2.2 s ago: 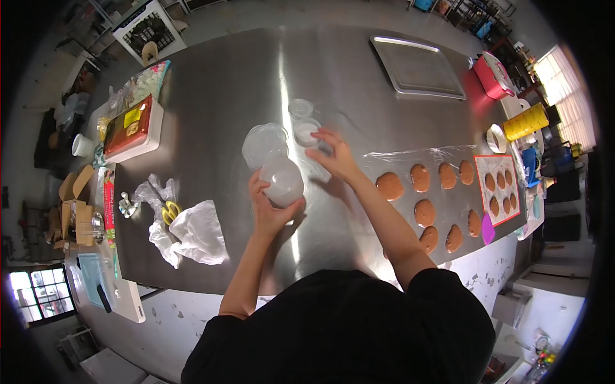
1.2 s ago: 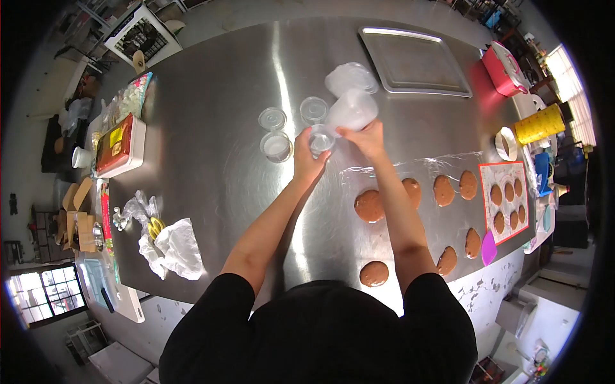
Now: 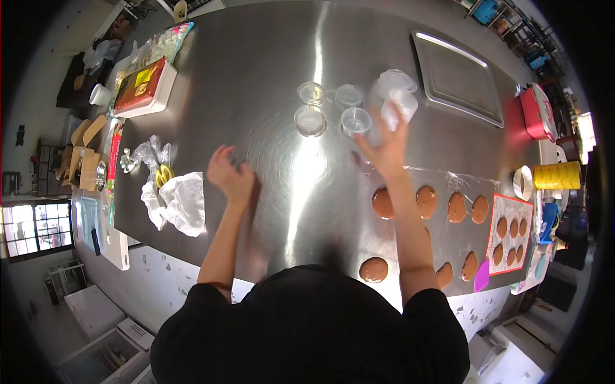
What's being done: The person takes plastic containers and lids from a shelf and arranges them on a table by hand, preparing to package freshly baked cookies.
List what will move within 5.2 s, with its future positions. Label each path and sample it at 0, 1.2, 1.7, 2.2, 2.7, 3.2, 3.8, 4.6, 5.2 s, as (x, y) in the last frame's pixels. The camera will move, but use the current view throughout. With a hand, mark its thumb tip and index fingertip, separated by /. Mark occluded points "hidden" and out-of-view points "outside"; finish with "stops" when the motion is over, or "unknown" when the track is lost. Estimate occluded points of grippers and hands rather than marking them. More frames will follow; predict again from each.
stack of clear lidded plastic containers: (399, 101) (399, 101) (399, 101) (399, 101) (399, 101) (399, 101) (399, 101) (303, 110) (288, 112)
clear plastic container with hinged lid: (310, 116) (406, 124) (405, 137) (341, 139) (241, 136) (241, 135) (229, 138) stops
clear plastic container with hinged lid: (355, 118) (355, 118) (355, 118) (355, 118) (355, 118) (344, 112) (250, 126) stops
white paper towel: (184, 202) (307, 92) (306, 93) (222, 169) (162, 205) (167, 208) stops
left hand: (241, 165)/(230, 148) (333, 112)/(332, 98) (328, 116)/(329, 105) (251, 184)/(242, 165) (184, 206)/(168, 197) (248, 152)/(238, 140) (235, 155)/(223, 139) (282, 158)/(269, 135) (295, 136)/(271, 124)
right hand: (360, 135)/(376, 107) (393, 150)/(394, 144) (393, 161)/(395, 156) (342, 162)/(340, 155) (250, 147)/(243, 141) (355, 133)/(348, 101) (302, 107)/(314, 93) (295, 137)/(312, 100) (275, 135)/(295, 101)

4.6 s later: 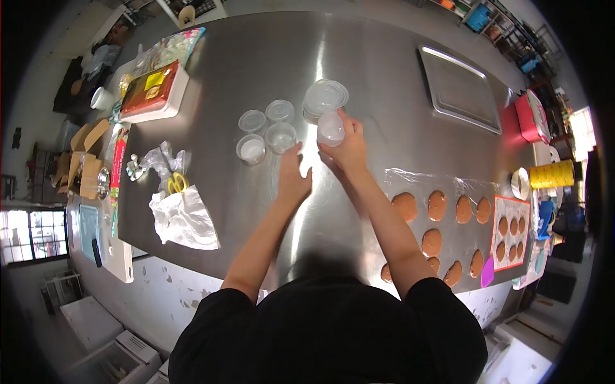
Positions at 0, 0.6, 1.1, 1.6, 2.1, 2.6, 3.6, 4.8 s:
stack of clear lidded plastic containers: (330, 120) (314, 121) (335, 112) (352, 112) (354, 110) (382, 103) (416, 125) (449, 132)
left hand: (310, 167)/(298, 143) (320, 145)/(296, 133) (326, 148)/(305, 131) (323, 155)/(307, 140) (345, 169)/(342, 144) (347, 170)/(342, 145) (362, 178)/(369, 162) (311, 202)/(312, 184)
right hand: (324, 146)/(341, 111) (305, 143)/(325, 111) (322, 137)/(354, 106) (340, 135)/(372, 109) (342, 129)/(374, 105) (366, 119)/(401, 102) (403, 135)/(433, 125) (428, 141)/(460, 137)

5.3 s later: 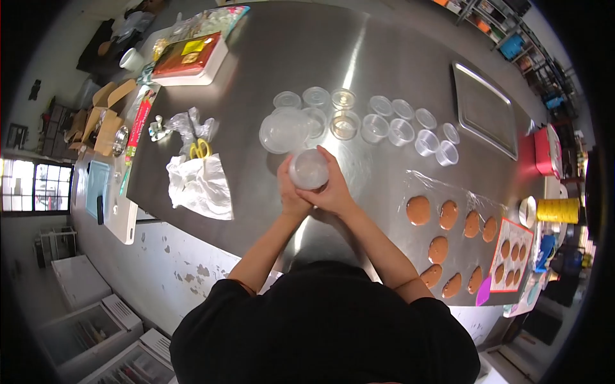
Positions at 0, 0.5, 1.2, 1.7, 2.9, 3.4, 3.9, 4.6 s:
stack of clear lidded plastic containers: (302, 158) (261, 137) (261, 159) (267, 157) (297, 161) (308, 155) (349, 191) (345, 177)
clear plastic container with hinged lid: hidden (246, 151) (252, 121) stops
clear plastic container with hinged lid: hidden hidden hidden hidden (267, 179) (276, 161) stops
clear plastic container with hinged lid: hidden hidden hidden hidden hidden (312, 177) (318, 160) (324, 159)
left hand: (322, 183)/(292, 156) (263, 162)/(238, 146) (270, 188)/(249, 161) (264, 175)/(227, 167) (303, 180)/(283, 176) (319, 191)/(301, 175) (312, 186)/(313, 163) (320, 173)/(315, 154)
right hand: (300, 192)/(322, 146) (262, 166)/(272, 127) (272, 183)/(271, 144) (279, 182)/(275, 143) (308, 186)/(304, 145) (325, 183)/(312, 141) (366, 193)/(349, 182) (336, 179)/(359, 151)

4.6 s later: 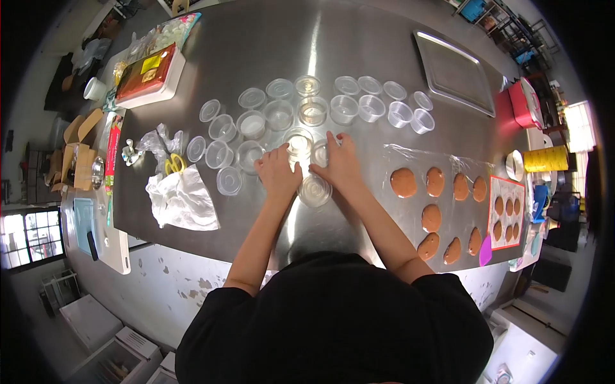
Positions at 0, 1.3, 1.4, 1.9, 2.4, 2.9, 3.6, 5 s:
clear plastic container with hinged lid: (296, 149) (296, 137) (301, 144) (301, 144) (301, 144) (301, 144) (301, 144) hidden
left hand: (296, 164)/(287, 146) (309, 158)/(308, 137) (309, 151)/(305, 127) (328, 138)/(318, 108) unknown
right hand: (313, 167)/(331, 134) (354, 155)/(378, 123) (354, 155)/(378, 123) (359, 121)/(374, 102) (368, 131)/(376, 122) (406, 116)/(413, 111) (406, 141)/(413, 131) (479, 320)/(482, 316)

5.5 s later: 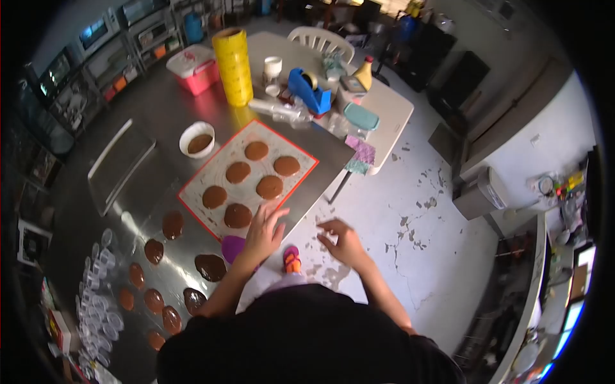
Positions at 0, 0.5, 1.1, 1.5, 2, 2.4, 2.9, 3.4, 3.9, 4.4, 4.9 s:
stack of large white paper cupcake liners: (273, 66) (273, 66) (269, 61) (265, 84) stops
left hand: (284, 226)/(287, 212) (304, 170)/(301, 156) (307, 145)/(299, 133) (308, 127)/(301, 118) (297, 107)/(291, 99) (296, 93)/(291, 82) (274, 77)/(271, 69) (271, 80)/(273, 75) stops
right hand: (320, 238)/(319, 227) (308, 92)/(309, 73) (269, 69)/(272, 51) (268, 92)/(262, 76) (269, 75)/(266, 77) (279, 92)/(278, 97) (273, 91)/(273, 93) (270, 91)/(272, 93) (273, 90)/(275, 92) (269, 99)/(271, 102) (271, 97)/(270, 100)

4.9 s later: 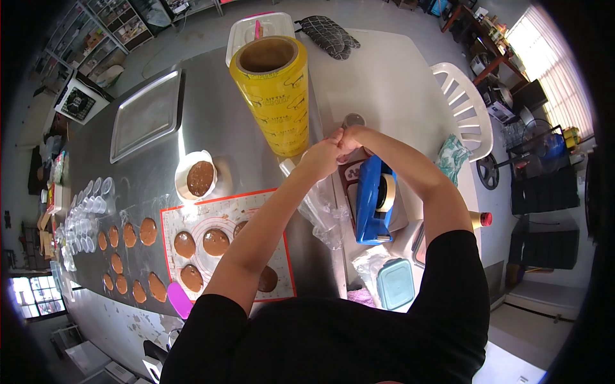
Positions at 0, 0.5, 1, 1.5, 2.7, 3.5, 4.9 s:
left hand: (331, 154)/(341, 144) (330, 159)/(341, 143) (327, 161)/(340, 147) (330, 159)/(339, 148) (359, 152)/(328, 111) (361, 155)/(322, 111) (358, 158)/(344, 140)
right hand: (337, 154)/(339, 152) (335, 156)/(336, 152) (335, 154)/(336, 155) (332, 156)/(333, 153) (347, 156)/(340, 143) (345, 152)/(340, 146) (352, 146)/(353, 144)

